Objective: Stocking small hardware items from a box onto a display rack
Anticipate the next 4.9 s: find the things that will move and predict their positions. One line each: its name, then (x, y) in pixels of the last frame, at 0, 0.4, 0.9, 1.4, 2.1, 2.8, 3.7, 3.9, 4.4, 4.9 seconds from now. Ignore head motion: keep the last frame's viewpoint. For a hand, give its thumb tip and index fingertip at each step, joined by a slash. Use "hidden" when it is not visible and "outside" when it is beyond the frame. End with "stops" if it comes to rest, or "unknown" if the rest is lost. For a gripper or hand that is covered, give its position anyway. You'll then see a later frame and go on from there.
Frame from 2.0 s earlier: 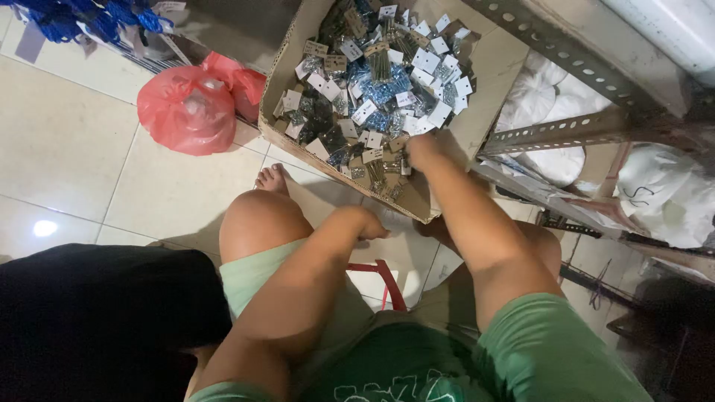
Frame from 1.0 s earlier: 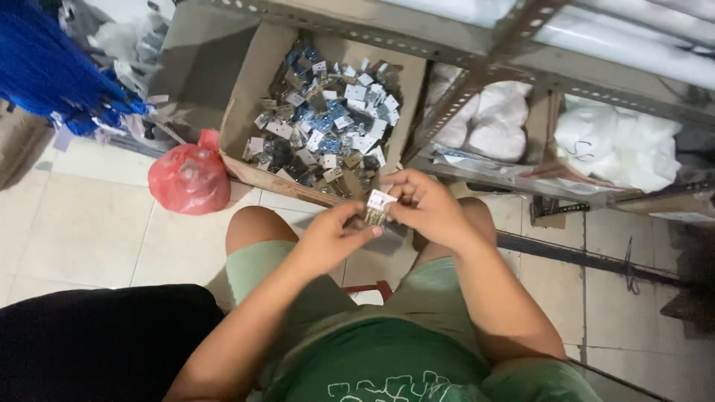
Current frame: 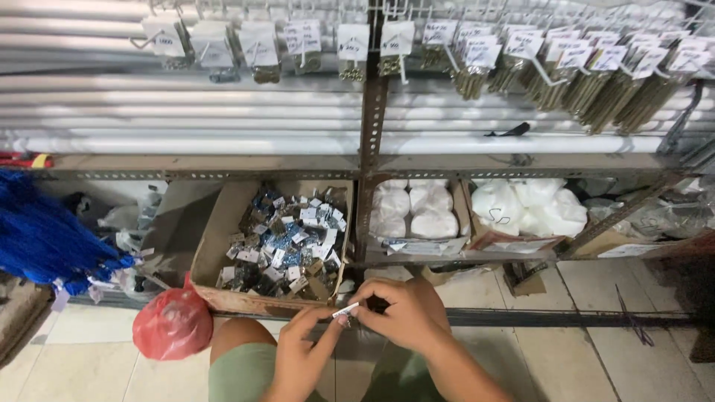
packet of short brass bolts with white label: (345, 315) (359, 306) (398, 283) (540, 118) (519, 94) hidden hidden hidden hidden hidden
left hand: (339, 318)/(341, 317) (355, 309)/(357, 305) (392, 284)/(396, 280) (535, 109)/(528, 110) (521, 97)/(512, 89) (433, 244)/(442, 228) (256, 257)/(257, 254) (261, 255)/(263, 255) (265, 256)/(265, 257) (269, 254)/(267, 257)
right hand: (353, 307)/(352, 306) (368, 298)/(370, 301) (406, 275)/(406, 277) (546, 108)/(548, 106) (525, 84)/(526, 85) (460, 176)/(469, 191) (347, 268)/(350, 269) (343, 267)/(345, 270) (315, 275)/(328, 270) (325, 309)/(335, 286)

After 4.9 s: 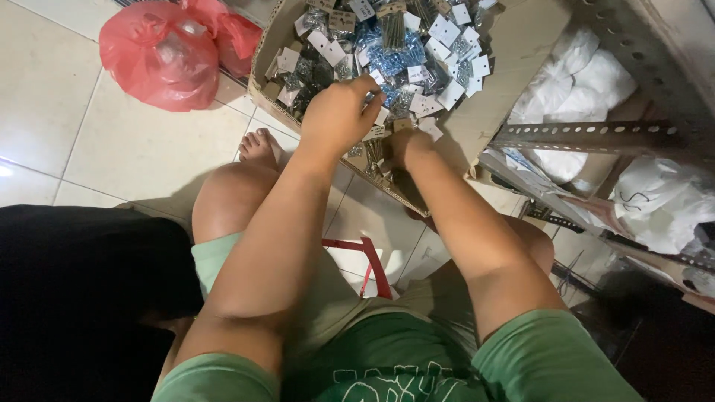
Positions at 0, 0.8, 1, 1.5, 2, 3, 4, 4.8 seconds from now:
small packet of dark nuts with white label: hidden (384, 81) (369, 71) (370, 76) (376, 74) (378, 75) (369, 72) (368, 76)
small packet of silver nuts with white price label: hidden hidden hidden hidden (423, 109) (365, 63) (356, 62) (355, 64)
left hand: (379, 96)/(370, 96) (388, 94)/(370, 94) (373, 81)/(350, 92) (373, 87)/(352, 91) (383, 86)/(361, 90) (382, 80)/(373, 79) (371, 78)/(359, 83) (371, 78)/(353, 86)
right hand: (379, 174)/(399, 149) (409, 107)/(412, 100) (427, 121)/(420, 143) (415, 148)/(416, 145) (432, 110)/(424, 102) (436, 118)/(431, 119) (421, 137)/(419, 144) (429, 147)/(431, 157)

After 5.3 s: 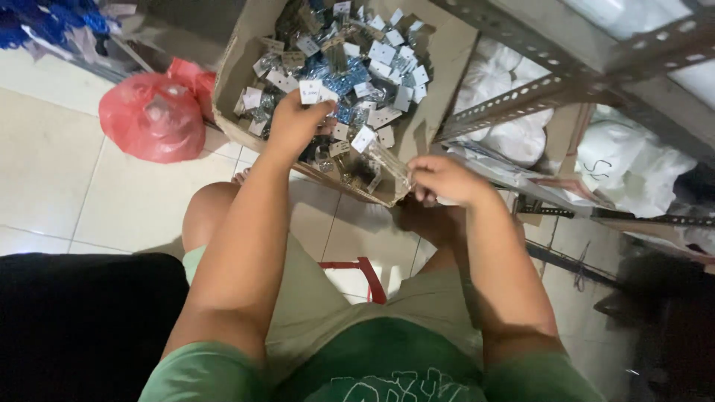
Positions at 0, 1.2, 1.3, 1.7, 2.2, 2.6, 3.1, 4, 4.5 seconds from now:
small packet of dark nuts with white label: (326, 100) (452, 209) (465, 208) (600, 265) outside outside outside (509, 261) (451, 241)
small packet of silver nuts with white price label: (311, 95) (441, 194) (452, 195) (584, 249) outside outside outside (484, 243) (383, 207)
packet of long brass bolts with white label: (381, 155) (462, 222) (475, 224) (606, 273) outside outside outside hidden hidden
left hand: (335, 102)/(321, 98) (467, 208)/(462, 204) (480, 211)/(471, 201) (605, 260)/(592, 265) outside outside outside (502, 260)/(492, 253) (389, 206)/(395, 199)
right hand: (417, 176)/(404, 171) (457, 254)/(455, 254) (469, 258)/(465, 259) (633, 279)/(639, 262) outside outside outside (505, 252)/(509, 243) (454, 228)/(456, 225)

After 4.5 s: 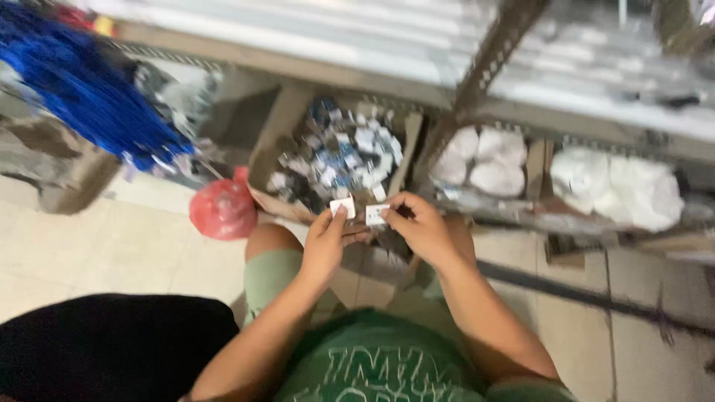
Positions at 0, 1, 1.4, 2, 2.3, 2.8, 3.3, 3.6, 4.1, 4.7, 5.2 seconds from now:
small packet of dark nuts with white label: (378, 220) outside outside outside stops
small packet of silver nuts with white price label: (342, 212) outside outside (240, 5) (343, 205) (379, 228) (394, 227) (391, 212) (401, 111) (433, 117) (525, 2)
left hand: (343, 209)/(353, 209) outside outside outside/(252, 15) (324, 191)/(356, 197) (380, 237)/(381, 229) (395, 239)/(392, 228) (390, 212)/(387, 213) (400, 151)/(383, 122) (419, 137)/(409, 115) (507, 2)/(502, 8)
right hand: (385, 215)/(386, 213) outside outside (318, 93)/(334, 82) (355, 217)/(353, 203) (391, 224)/(388, 225) (403, 225)/(407, 222) (402, 207)/(404, 210) (419, 98)/(424, 102) (445, 114)/(448, 119) (535, 5)/(532, 19)

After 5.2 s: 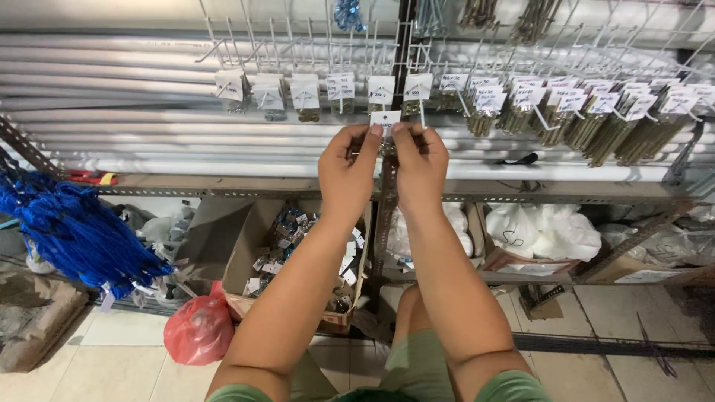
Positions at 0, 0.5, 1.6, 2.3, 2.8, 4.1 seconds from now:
left hand: (372, 127)/(375, 130) (370, 120)/(374, 128) (286, 246)/(287, 255) (287, 276)/(286, 278) (292, 273)/(289, 275) (234, 255)/(238, 263)
right hand: (393, 125)/(394, 132) (396, 120)/(393, 128) (367, 260)/(370, 258) (345, 297)/(349, 288) (361, 308)/(361, 298) (338, 285)/(318, 278)

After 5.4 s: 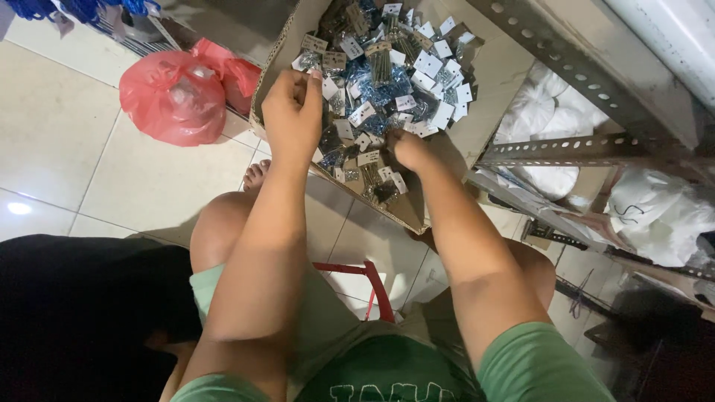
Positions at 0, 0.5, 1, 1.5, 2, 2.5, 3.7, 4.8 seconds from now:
packet of medium bolts with white label: hidden hidden (399, 152) (436, 224) (471, 319) (485, 334) outside outside
left hand: (316, 74)/(312, 93) (320, 77)/(316, 93) (345, 91)/(338, 100) (451, 239)/(435, 232) (494, 331)/(468, 319) (496, 357)/(478, 339) outside outside
right hand: (385, 141)/(384, 144) (401, 153)/(385, 145) (396, 163)/(400, 156) (442, 239)/(450, 227) (517, 305)/(512, 287) (498, 321)/(503, 320) outside outside

